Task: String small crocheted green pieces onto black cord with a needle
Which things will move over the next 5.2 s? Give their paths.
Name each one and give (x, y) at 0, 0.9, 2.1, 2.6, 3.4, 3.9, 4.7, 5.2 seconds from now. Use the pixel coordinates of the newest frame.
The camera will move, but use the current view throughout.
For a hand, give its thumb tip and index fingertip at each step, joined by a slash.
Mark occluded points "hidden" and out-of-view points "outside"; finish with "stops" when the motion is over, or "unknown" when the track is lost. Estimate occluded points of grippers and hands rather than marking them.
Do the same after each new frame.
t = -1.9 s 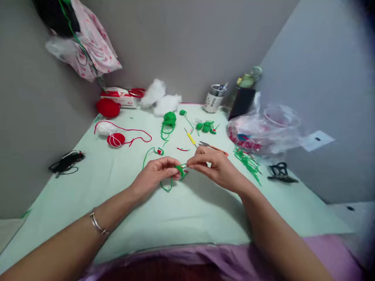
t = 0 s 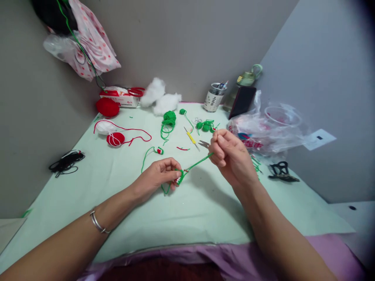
green crocheted piece with red and white inside: (180, 176) (177, 169) (179, 174) (179, 176) (175, 170) (171, 169) (172, 170) (172, 165)
needle threaded with green yarn: (210, 154) (185, 164) (179, 164) (178, 166) (206, 152) (185, 157) stops
left hand: (183, 174)/(179, 173) (178, 165)/(178, 166) (181, 169)/(178, 171) (181, 173)/(180, 173) (178, 166)/(177, 166) (176, 165)/(174, 166) (175, 159)/(176, 162) (178, 167)/(176, 164)
right hand: (213, 137)/(214, 142) (189, 163)/(188, 167) (181, 167)/(178, 169) (180, 168)/(177, 170) (210, 138)/(211, 141) (188, 160)/(186, 165) stops

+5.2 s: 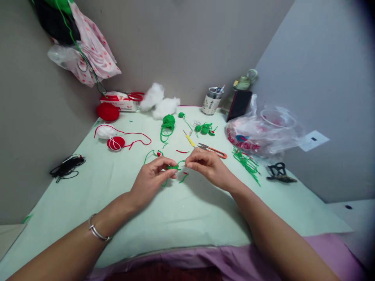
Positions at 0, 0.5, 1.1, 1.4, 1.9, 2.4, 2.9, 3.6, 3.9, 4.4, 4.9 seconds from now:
green crocheted piece with red and white inside: (172, 168) (174, 167) (180, 176) (178, 175) (178, 179) (179, 178) (173, 169) (170, 167) (172, 169) (171, 169) (146, 154)
orange thread snips: (213, 151) (213, 151) (213, 151) (213, 151) (213, 151) (208, 150) (205, 149) (181, 167) (180, 166) (185, 162) (211, 153)
needle threaded with green yarn: (183, 162) (179, 165) (180, 170) (183, 166) (185, 165) (195, 158) hidden hidden hidden hidden hidden
left hand: (178, 170)/(176, 167) (179, 170)/(175, 166) (184, 178)/(184, 179) (185, 178)/(181, 180) (186, 182)/(182, 184) (184, 178)/(181, 181) (177, 166)/(177, 167) (176, 168)/(177, 158) (179, 172)/(179, 163) (178, 170)/(179, 162) (150, 144)/(149, 142)
right hand: (186, 164)/(186, 168) (181, 167)/(180, 168) (180, 171)/(181, 174) (183, 159)/(184, 163) (183, 157)/(185, 160) (194, 146)/(197, 151) (209, 153)/(205, 151) (183, 169)/(183, 176) (180, 169)/(185, 178) (186, 162)/(188, 171) (184, 164)/(180, 166)

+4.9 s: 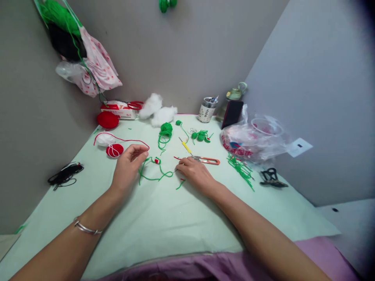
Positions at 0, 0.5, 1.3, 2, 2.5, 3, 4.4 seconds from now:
green crocheted piece with loose yarn ends: (207, 139) (207, 139) (207, 139) (207, 139) (206, 140) (175, 176) (173, 175)
needle threaded with green yarn: hidden (174, 172) (187, 163) (213, 146) (210, 150) (181, 178) (181, 171)
left hand: (149, 151)/(147, 150) (171, 174)/(172, 176) (178, 178)/(179, 183) (176, 175)/(177, 179) (177, 177)/(178, 177) (175, 174)/(172, 174) (175, 177)/(175, 174)
right hand: (181, 170)/(177, 172) (180, 173)/(177, 174) (192, 155)/(194, 158) (210, 136)/(209, 137) (204, 140)/(204, 142) (177, 173)/(177, 178) (185, 167)/(181, 171)

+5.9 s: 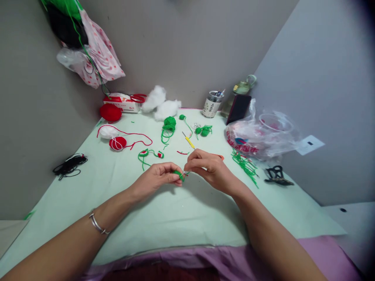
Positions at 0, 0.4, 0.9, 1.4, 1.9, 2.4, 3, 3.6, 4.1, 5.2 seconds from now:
green crocheted piece with loose yarn ends: (179, 176) (179, 176) (178, 173) (179, 177) (178, 177) (171, 169) (166, 161) (165, 158) (170, 164) (173, 165)
needle threaded with green yarn: (186, 173) (184, 173) (181, 170) (177, 172) (172, 174) (166, 177) (179, 173) (180, 173) (184, 162) (180, 164)
left hand: (181, 175)/(182, 176) (181, 176)/(182, 177) (179, 169)/(180, 172) (179, 170)/(178, 173) (178, 167)/(175, 170) (175, 165)/(170, 168) (172, 161)/(168, 161) (170, 159)/(166, 159) (172, 163)/(168, 162) (175, 167)/(171, 160)
right hand: (189, 168)/(184, 173) (188, 169)/(184, 174) (184, 169)/(176, 168) (180, 170)/(176, 172) (179, 170)/(172, 171) (172, 184)/(163, 184) (181, 162)/(181, 169) (182, 178)/(188, 184) (182, 162)/(180, 164) (185, 160)/(180, 159)

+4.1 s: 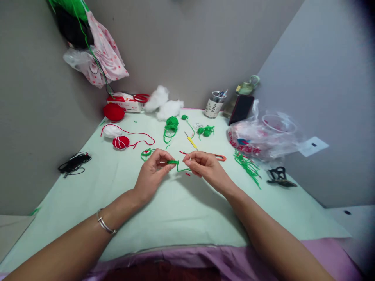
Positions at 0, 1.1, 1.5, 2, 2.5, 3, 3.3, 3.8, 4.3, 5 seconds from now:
green crocheted piece with loose yarn ends: (173, 163) (176, 165) (175, 165) (176, 167) (178, 166) (181, 167) (180, 167) (178, 170) stops
needle threaded with green yarn: (187, 162) (184, 163) (185, 165) (182, 168) (183, 169) (186, 173) (185, 173) (184, 174) (184, 174) (184, 169)
left hand: (176, 163)/(171, 161) (178, 167)/(174, 160) (178, 165)/(176, 164) (181, 168)/(176, 165) (179, 167)/(172, 164) (181, 169)/(177, 169) (181, 168)/(175, 168) (179, 166)/(177, 166) (177, 168)/(179, 168) (177, 170)/(181, 171)
right hand: (186, 161)/(184, 164) (188, 160)/(183, 159) (185, 163)/(185, 165) (181, 167)/(180, 167) (182, 166)/(182, 167) (182, 169)/(182, 171) (181, 170)/(181, 171) (180, 169)/(181, 171) (180, 170)/(180, 171) (181, 168)/(178, 167)

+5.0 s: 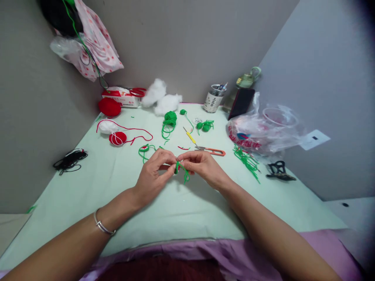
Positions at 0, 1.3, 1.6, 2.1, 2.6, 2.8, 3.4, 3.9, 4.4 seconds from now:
needle threaded with green yarn: (182, 164) (184, 163) (184, 164) (181, 163) (181, 166) (181, 166) (190, 157) (187, 160) (184, 163)
left hand: (176, 165)/(179, 166) (178, 162)/(177, 167) (179, 158)/(177, 164) (178, 161)/(173, 161) (180, 163)/(176, 162) (180, 162)/(178, 161) (179, 160)/(178, 157) (175, 158)/(177, 159) (177, 161)/(178, 163)
right hand: (179, 163)/(176, 163) (182, 159)/(180, 159) (180, 161)/(179, 160) (178, 164)/(176, 161) (178, 162)/(179, 162) (178, 162)/(179, 162) (188, 154)/(188, 156) (189, 158)/(186, 160) (187, 161)/(183, 163)

